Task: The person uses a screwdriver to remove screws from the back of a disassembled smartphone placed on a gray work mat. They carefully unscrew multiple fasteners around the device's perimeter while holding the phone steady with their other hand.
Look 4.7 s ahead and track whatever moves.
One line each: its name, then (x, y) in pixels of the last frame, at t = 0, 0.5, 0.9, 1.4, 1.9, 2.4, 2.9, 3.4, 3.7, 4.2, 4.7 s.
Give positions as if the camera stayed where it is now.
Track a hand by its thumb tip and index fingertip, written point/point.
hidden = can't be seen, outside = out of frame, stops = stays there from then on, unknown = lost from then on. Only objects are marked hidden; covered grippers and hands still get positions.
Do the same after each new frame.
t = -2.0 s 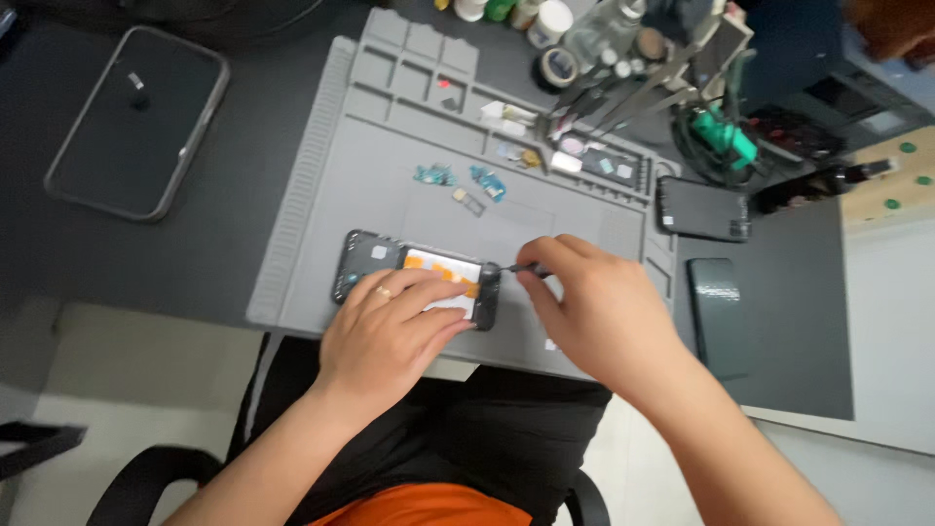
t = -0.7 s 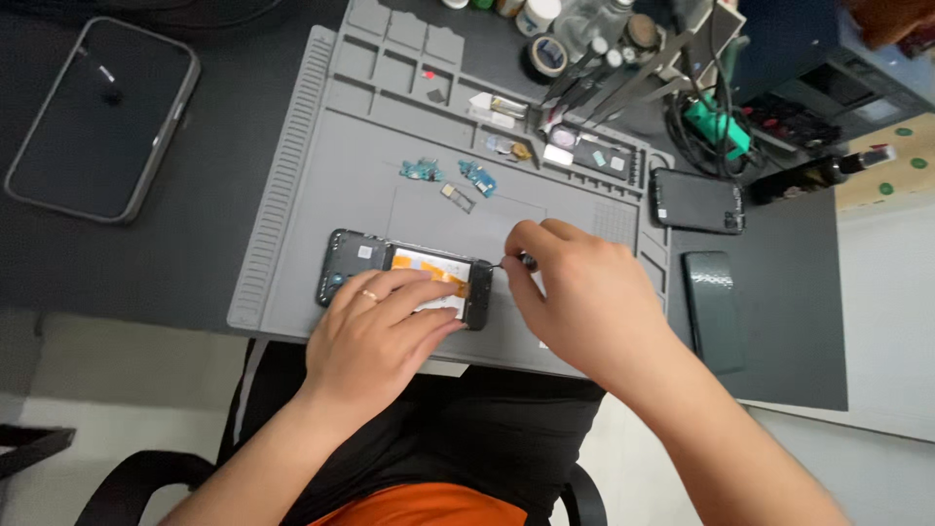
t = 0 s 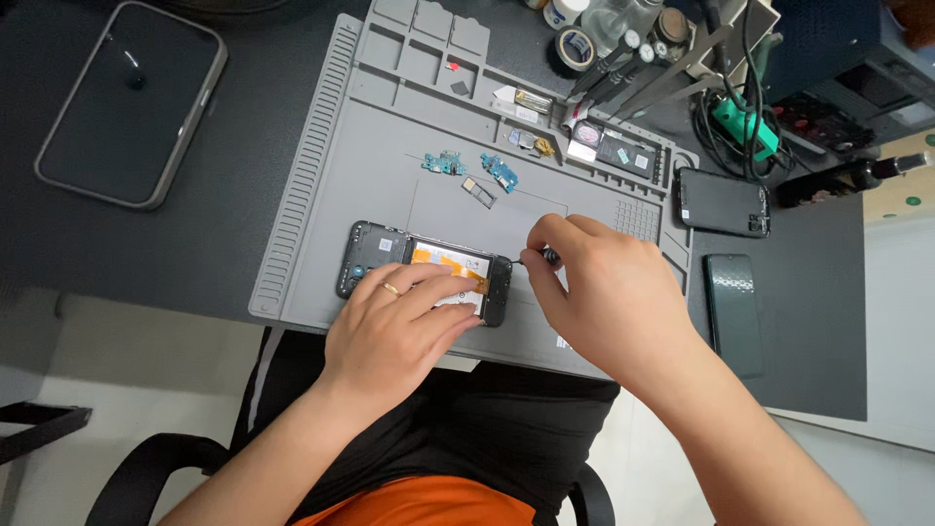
silver precision screwdriver: (546, 257) (538, 259) (530, 260) (537, 260) (544, 261) (546, 301) (564, 316) (583, 297) (587, 299) stops
left hand: (474, 312)/(469, 312) (477, 317)/(472, 316) (473, 321)/(473, 315) (474, 320)/(471, 318) (476, 315)/(469, 316) (473, 310)/(468, 312) (470, 311)/(463, 315) (487, 314)/(481, 309) (510, 309)/(492, 307) (467, 216)/(463, 203) (452, 262)/(455, 211)
right hand: (537, 254)/(540, 257) (533, 257)/(541, 261) (513, 271)/(524, 234) (533, 250)/(535, 240) (535, 282)/(533, 249) (527, 319)/(530, 298) (544, 321)/(547, 311) (581, 294)/(585, 284) (587, 297)/(588, 287) stops

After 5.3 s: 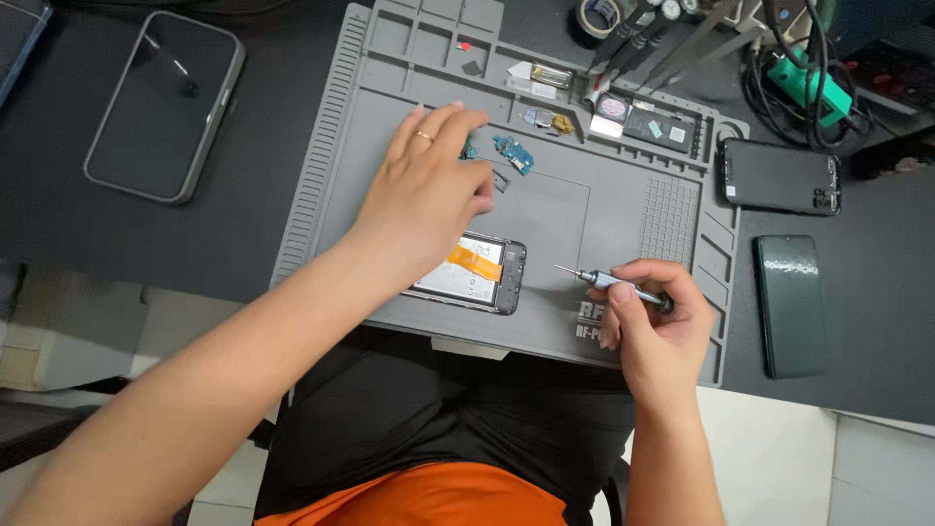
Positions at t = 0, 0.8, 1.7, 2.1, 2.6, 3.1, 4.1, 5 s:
silver precision screwdriver: (621, 286) (628, 293) (578, 273) (577, 276) (576, 268) (559, 274) (526, 270) (544, 277)
left hand: (483, 198)/(473, 213) (454, 267)/(489, 230) (499, 302)/(500, 253) (500, 304)/(499, 254) (501, 303)/(501, 253) (502, 303)/(502, 255) (492, 296)/(493, 254) (499, 297)/(485, 275)
right hand: (616, 283)/(619, 280) (617, 287)/(628, 286) (562, 273)/(562, 265) (560, 278)/(561, 269) (557, 270)/(560, 261) (530, 274)/(529, 263) (539, 283)/(514, 259) (536, 285)/(537, 277)

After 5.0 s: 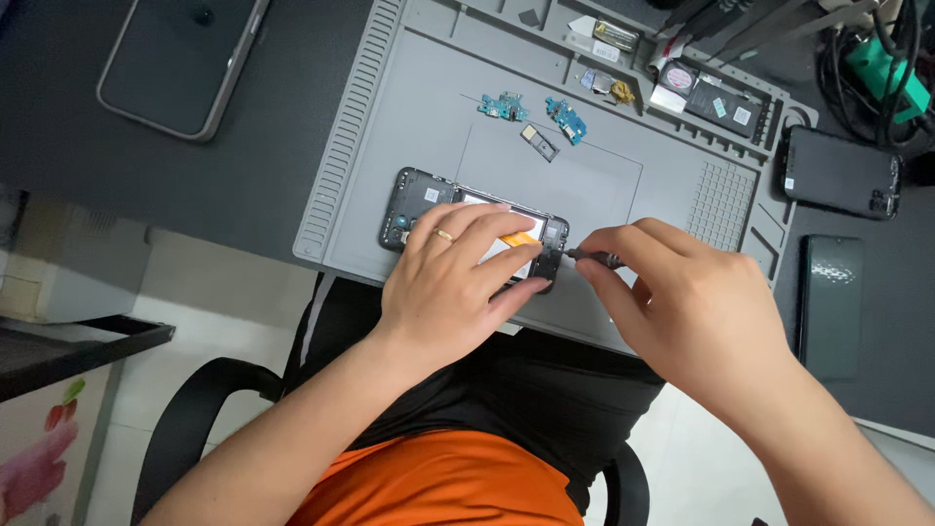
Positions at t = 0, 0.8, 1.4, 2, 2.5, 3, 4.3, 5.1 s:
silver precision screwdriver: (600, 259) (605, 275) (596, 268) (570, 269) (592, 272) (602, 273) (599, 290) (557, 293)
left hand: (544, 275)/(533, 250) (541, 271)/(525, 268) (529, 263)/(521, 265) (527, 265)/(529, 260) (532, 269)/(531, 268) (537, 276)/(530, 277) (539, 272)/(528, 270) (531, 266)/(520, 267)
right hand: (590, 266)/(592, 258) (599, 280)/(595, 279) (575, 258)/(626, 286) (578, 264)/(579, 234) (598, 285)/(578, 266) (602, 287)/(594, 270) (593, 303)/(590, 286) (592, 310)/(563, 284)

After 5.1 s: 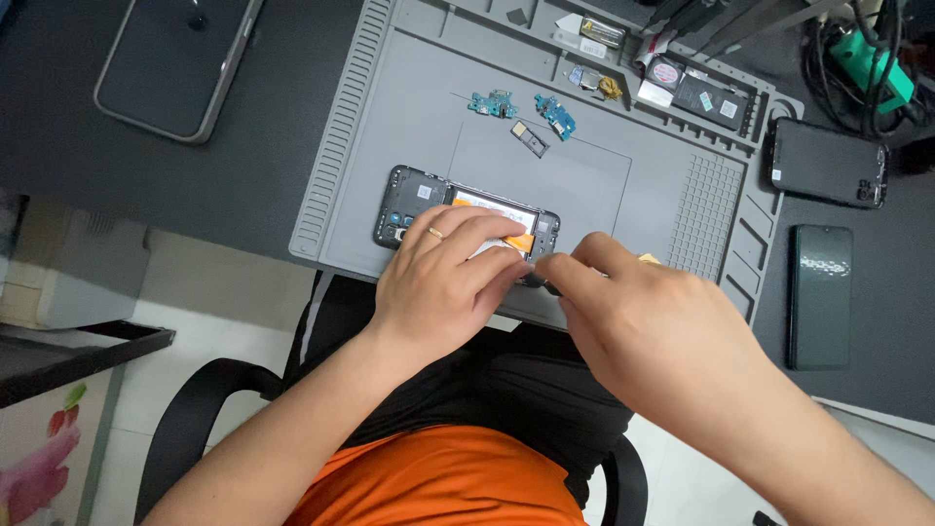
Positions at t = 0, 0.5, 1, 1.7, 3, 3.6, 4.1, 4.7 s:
silver precision screwdriver: (549, 283) (550, 288) (558, 286) (572, 294) (694, 280) (687, 278) (682, 283) (678, 278)
left hand: (523, 258)/(512, 259) (515, 249)/(513, 249) (523, 271)/(517, 270) (527, 280)/(513, 282) (522, 264)/(523, 286) (540, 278)/(550, 276) (522, 288)/(531, 272) (522, 279)/(534, 260)
right hand: (583, 300)/(555, 275) (566, 293)/(563, 266) (580, 304)/(566, 290) (576, 301)/(568, 290) (687, 282)/(696, 277) (669, 277)/(679, 268) (669, 280)/(672, 277) (667, 275)/(670, 270)

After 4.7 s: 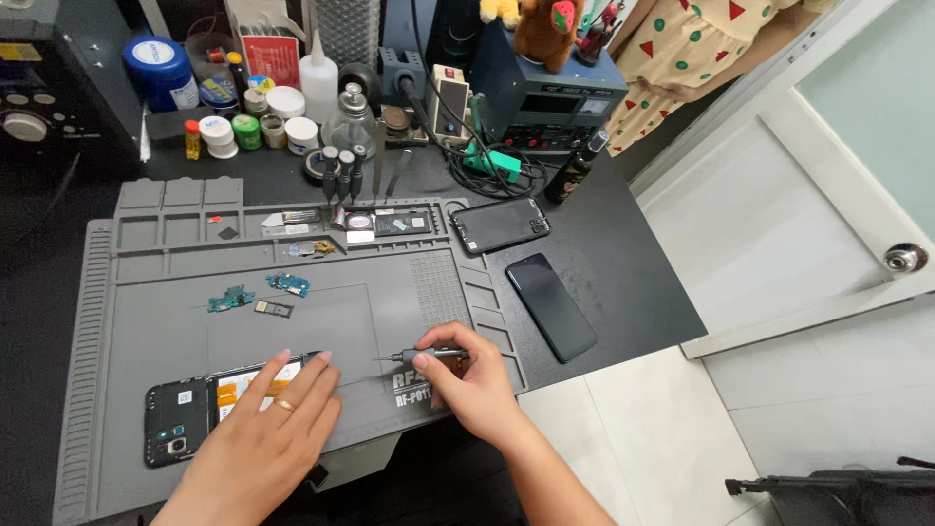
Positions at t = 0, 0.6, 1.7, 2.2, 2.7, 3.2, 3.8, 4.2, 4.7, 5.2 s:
silver precision screwdriver: (427, 355) (427, 354) (416, 347) (410, 349) (410, 354) (378, 354) (374, 369) (365, 380) stops
left hand: (318, 422)/(325, 400) (297, 341)/(279, 339) (272, 359)/(240, 313) (263, 327)/(262, 282) (240, 392)/(271, 355) (276, 412)/(281, 383) (280, 410)/(279, 384) (261, 413)/(275, 385) stops
right hand: (416, 358)/(421, 352) (420, 360)/(425, 350) (410, 342)/(417, 342) (402, 342)/(413, 346) (389, 358)/(410, 352) (358, 355)/(366, 355) (353, 377)/(361, 373) (346, 387)/(353, 383) stops

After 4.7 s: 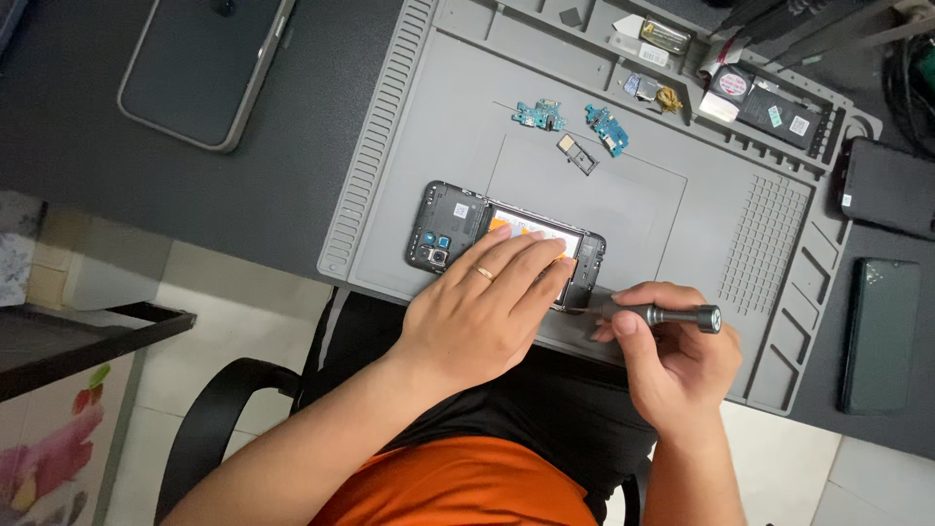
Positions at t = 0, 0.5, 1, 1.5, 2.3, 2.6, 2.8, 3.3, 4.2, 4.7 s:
silver precision screwdriver: (650, 314) (648, 312) (647, 318) (641, 326) (591, 319) (561, 314) (578, 314) (567, 315) (573, 318) (584, 323)
left hand: (540, 281)/(568, 260) (539, 289)/(571, 271) (540, 297)/(572, 280) (542, 290)/(571, 278) (533, 298)/(563, 282) (527, 297)/(558, 278) (381, 161)/(333, 83) (322, 136)/(253, 54) (542, 283)/(540, 271) (545, 285)/(540, 262)
right hand: (625, 309)/(625, 301) (621, 308)/(622, 300) (617, 311)/(621, 301) (601, 321)/(589, 305) (578, 325)/(613, 326) (581, 320)/(591, 317) (594, 329)/(604, 315) (593, 319)/(610, 334) (599, 332)/(601, 327) (589, 353)/(587, 309)

